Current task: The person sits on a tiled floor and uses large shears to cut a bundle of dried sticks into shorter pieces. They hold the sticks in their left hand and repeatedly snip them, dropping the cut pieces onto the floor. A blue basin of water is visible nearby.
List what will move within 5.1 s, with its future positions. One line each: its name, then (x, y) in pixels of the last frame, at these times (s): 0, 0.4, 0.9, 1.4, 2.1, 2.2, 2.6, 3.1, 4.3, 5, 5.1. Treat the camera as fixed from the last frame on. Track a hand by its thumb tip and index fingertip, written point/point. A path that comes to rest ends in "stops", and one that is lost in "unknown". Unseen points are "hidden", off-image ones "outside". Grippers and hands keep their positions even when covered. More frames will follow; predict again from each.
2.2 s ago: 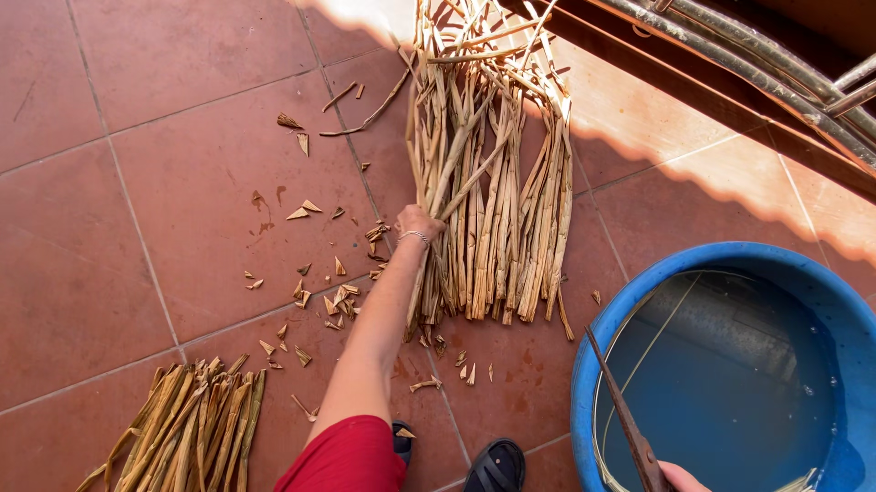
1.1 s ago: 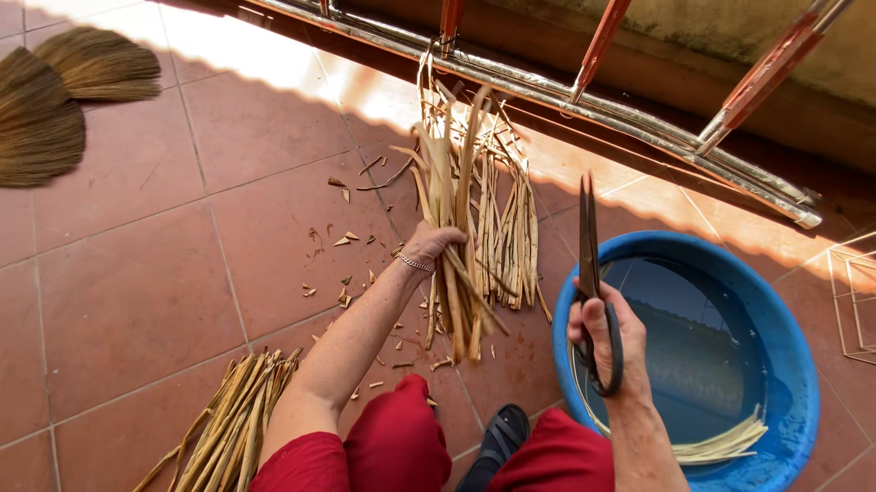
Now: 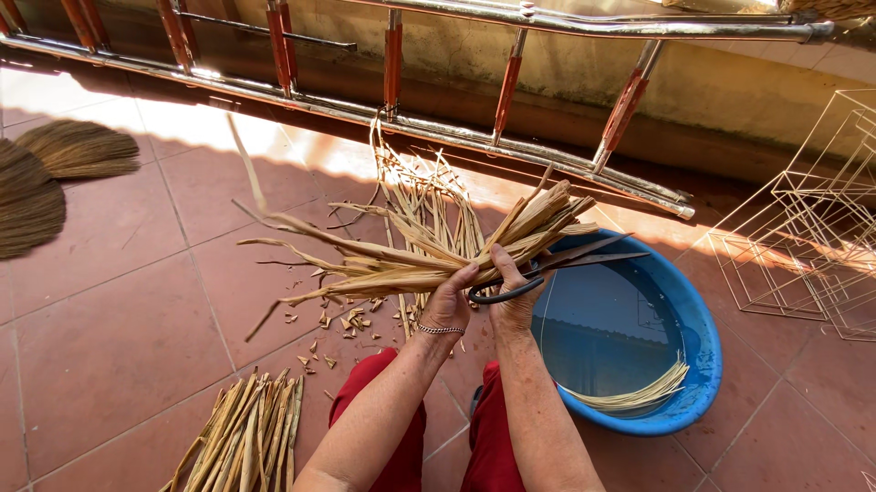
large black metal shears: (550, 262) (539, 254) (529, 254) (503, 251) (506, 259) (503, 259) (508, 265) (472, 288) (496, 271) (508, 274) (505, 276)
bundle of dried stalks: (435, 267) (458, 277) (473, 272) (452, 285) (436, 289) (434, 289) (410, 277) (411, 274) (418, 295) (435, 304) (433, 304)
left hand: (474, 266)/(473, 254) (469, 287)/(504, 310) (462, 299)/(436, 220) (474, 316)/(466, 261) (451, 293)/(453, 284) (453, 301)/(451, 281) (431, 282)/(431, 272) (435, 282)/(428, 272) (440, 307)/(444, 296) (450, 314)/(453, 306) (451, 315)/(453, 304)
right hand: (496, 248)/(531, 235) (491, 250)/(520, 230) (469, 271)/(493, 241) (482, 267)/(488, 248) (468, 271)/(488, 260) (466, 269)/(484, 259) (495, 271)/(488, 261) (476, 292)/(461, 284) (470, 291)/(477, 270) (465, 298)/(485, 271) (461, 298)/(483, 272)

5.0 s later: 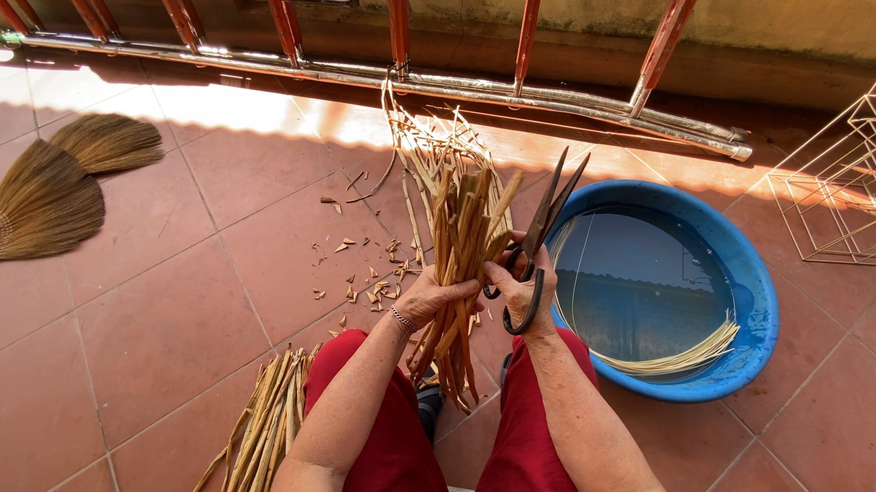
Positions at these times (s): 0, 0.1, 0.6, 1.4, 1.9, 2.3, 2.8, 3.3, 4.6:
large black metal shears: (534, 238) (531, 241) (543, 239) (517, 240) (486, 258) (489, 260) (511, 239) stops
bundle of dried stalks: (458, 273) (456, 273) (455, 275) (443, 263) (418, 249) (420, 251) (433, 261) (450, 272) (447, 269)
left hand: (474, 283)/(478, 274) (475, 285)/(478, 273) (465, 289)/(477, 277) (465, 263)/(460, 253) (443, 247)/(438, 235) (444, 250)/(440, 241) (458, 262)/(455, 250) (477, 277)/(474, 271) (459, 265)/(460, 257)
right hand: (489, 266)/(509, 236) (485, 266)/(507, 237) (501, 256)/(521, 228) (477, 263)/(496, 238) (487, 261)/(475, 247) (490, 262)/(478, 262) (490, 256)/(493, 237) (486, 261)/(500, 241) (480, 265)/(495, 244)

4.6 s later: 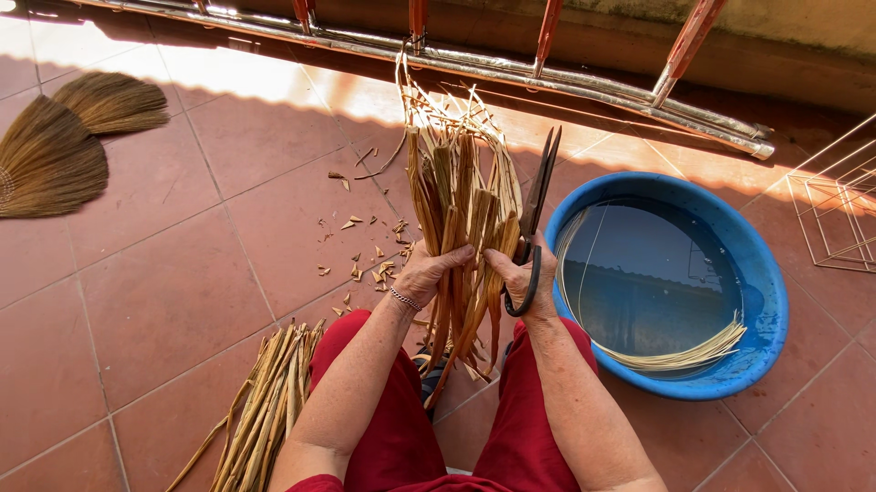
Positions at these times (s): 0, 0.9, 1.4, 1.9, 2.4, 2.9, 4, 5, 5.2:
large black metal shears: (530, 225) (543, 222) (529, 222) (488, 244) (486, 246) (495, 243) (528, 221) (520, 221) (538, 222)
bundle of dried stalks: (456, 253) (466, 260) (462, 250) (431, 236) (430, 239) (434, 238) (461, 255) (471, 252) (454, 255)
left hand: (468, 249)/(469, 241) (482, 267)/(488, 254) (478, 252)/(480, 237) (445, 229)/(441, 216) (450, 232)/(446, 220) (454, 236)/(452, 223) (481, 266)/(481, 246) (473, 261)/(482, 236) (472, 247)/(466, 227)
right hand: (490, 251)/(506, 230) (506, 236)/(524, 216) (508, 232)/(516, 211) (498, 250)/(482, 234) (489, 253)/(480, 259) (488, 251)/(482, 249) (495, 245)/(513, 218) (486, 246)/(501, 221) (502, 240)/(516, 221)

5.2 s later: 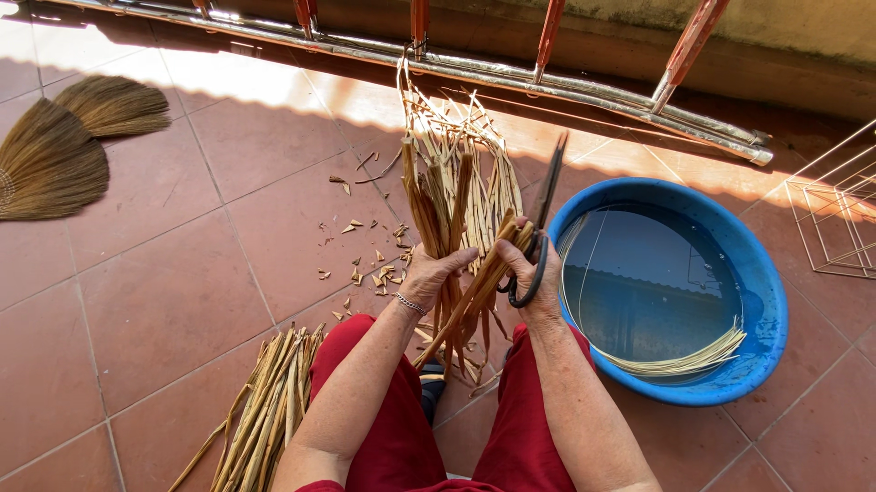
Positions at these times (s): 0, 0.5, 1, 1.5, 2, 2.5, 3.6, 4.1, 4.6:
large black metal shears: (538, 227) (540, 222) (533, 226) (543, 226) (481, 247) (485, 254) (549, 231) (537, 231) (490, 248)
bundle of dried stalks: (454, 260) (467, 262) (462, 257) (454, 260) (430, 242) (440, 248) (446, 258) (458, 263) (434, 246)
left hand: (472, 252)/(467, 232) (490, 276)/(489, 264) (482, 273)/(480, 258) (478, 258)/(475, 254) (452, 233)/(446, 224) (463, 238)/(459, 233) (473, 259)/(464, 246) (484, 261)/(482, 241) (457, 235)/(452, 227)
right hand: (503, 245)/(516, 226) (502, 245)/(521, 218) (495, 247)/(519, 220) (507, 241)/(527, 220) (488, 258)/(473, 242) (489, 260)/(483, 251) (508, 251)/(529, 225) (495, 253)/(516, 227) (500, 253)/(479, 243)

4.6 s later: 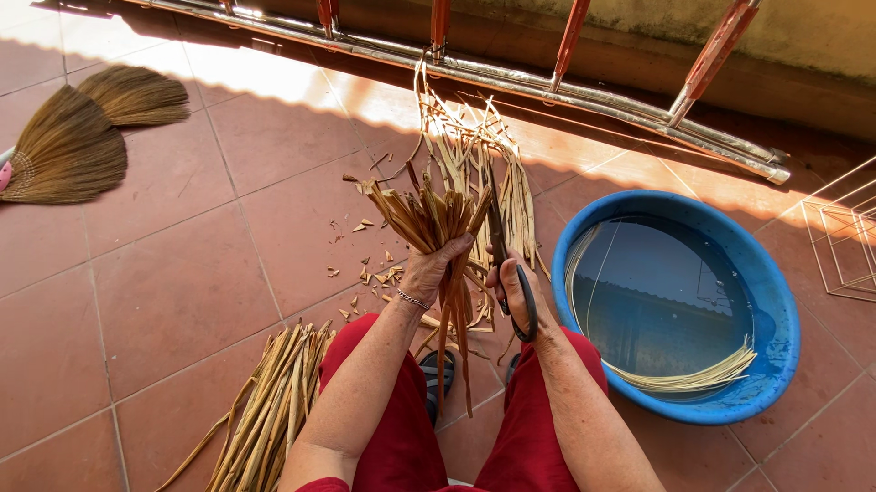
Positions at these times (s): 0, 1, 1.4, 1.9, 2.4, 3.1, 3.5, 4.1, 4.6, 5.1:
large black metal shears: (501, 254) (533, 244) (547, 243) (557, 239) (559, 238) (504, 257) (498, 265) (526, 248) (527, 248) (546, 237)
bundle of dried stalks: (445, 249) (464, 260) (473, 269) (471, 269) (452, 255) (442, 253) (442, 251) (452, 259) (473, 264) (477, 274)
left hand: (468, 240)/(464, 231) (487, 259)/(483, 244) (494, 270)/(494, 261) (494, 270)/(496, 258) (476, 248)/(474, 239) (466, 239)/(461, 225) (463, 237)/(458, 221) (476, 250)/(474, 240) (495, 269)/(471, 238) (497, 275)/(496, 245)
right hand: (511, 260)/(489, 248) (493, 259)/(518, 237) (496, 264)/(526, 235) (516, 258)/(538, 235) (518, 261)/(540, 231) (506, 266)/(497, 248) (500, 269)/(493, 257) (493, 264)/(506, 244) (479, 272)/(512, 236) (506, 257)/(521, 232)

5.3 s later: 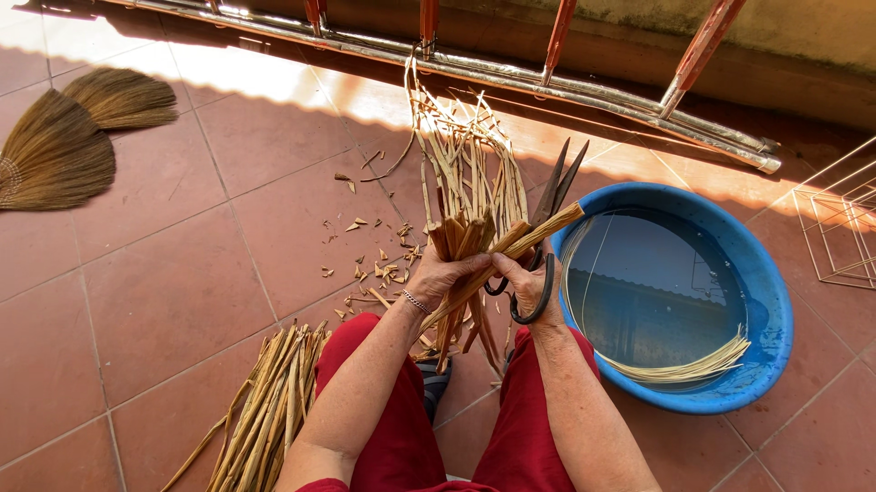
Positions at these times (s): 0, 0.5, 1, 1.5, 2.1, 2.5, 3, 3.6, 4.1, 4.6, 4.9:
large black metal shears: (541, 235) (535, 237) (501, 249) (496, 254) (497, 255) (492, 256) (494, 254) (538, 237) (542, 236) (544, 238) (531, 237)
bundle of dried stalks: (463, 267) (463, 267) (460, 259) (444, 251) (448, 251) (448, 251) (445, 252) (463, 271) (459, 267) stops
left hand: (484, 258)/(479, 242) (480, 260)/(477, 241) (479, 255)/(476, 237) (456, 239)/(452, 225) (462, 243)/(459, 230) (460, 244)/(457, 229) (458, 246)/(454, 229) (488, 274)/(495, 251) (477, 254)/(476, 247) (477, 256)/(472, 246) (476, 256)/(475, 240)
right hand: (498, 255)/(513, 229) (494, 257)/(513, 228) (471, 274)/(489, 244) (507, 262)/(489, 241) (501, 261)/(488, 259) (493, 260)/(481, 264) (509, 255)/(482, 262) (493, 258)/(518, 228) (496, 257)/(519, 228) (497, 259)/(520, 230) (491, 264)/(510, 235)

